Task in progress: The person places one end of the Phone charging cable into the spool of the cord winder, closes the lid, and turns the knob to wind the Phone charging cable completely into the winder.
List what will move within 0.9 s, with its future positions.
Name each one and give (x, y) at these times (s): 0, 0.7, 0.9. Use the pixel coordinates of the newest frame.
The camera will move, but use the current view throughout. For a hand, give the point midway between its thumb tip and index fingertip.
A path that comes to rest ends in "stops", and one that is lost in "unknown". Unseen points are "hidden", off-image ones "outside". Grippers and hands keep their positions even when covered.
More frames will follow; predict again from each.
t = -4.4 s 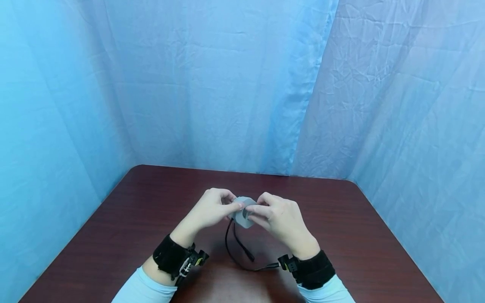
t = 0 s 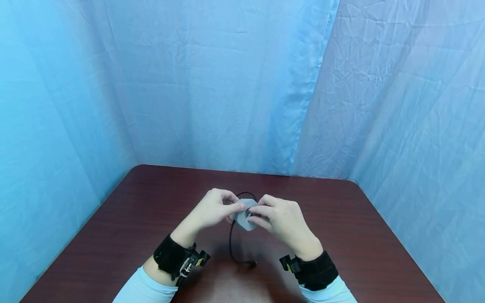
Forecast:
gray hexagonal cord winder: (246, 214) (250, 203) (251, 201)
black phone charging cable: (230, 240) (240, 224) (242, 223)
right hand: (251, 216) (258, 209) (259, 208)

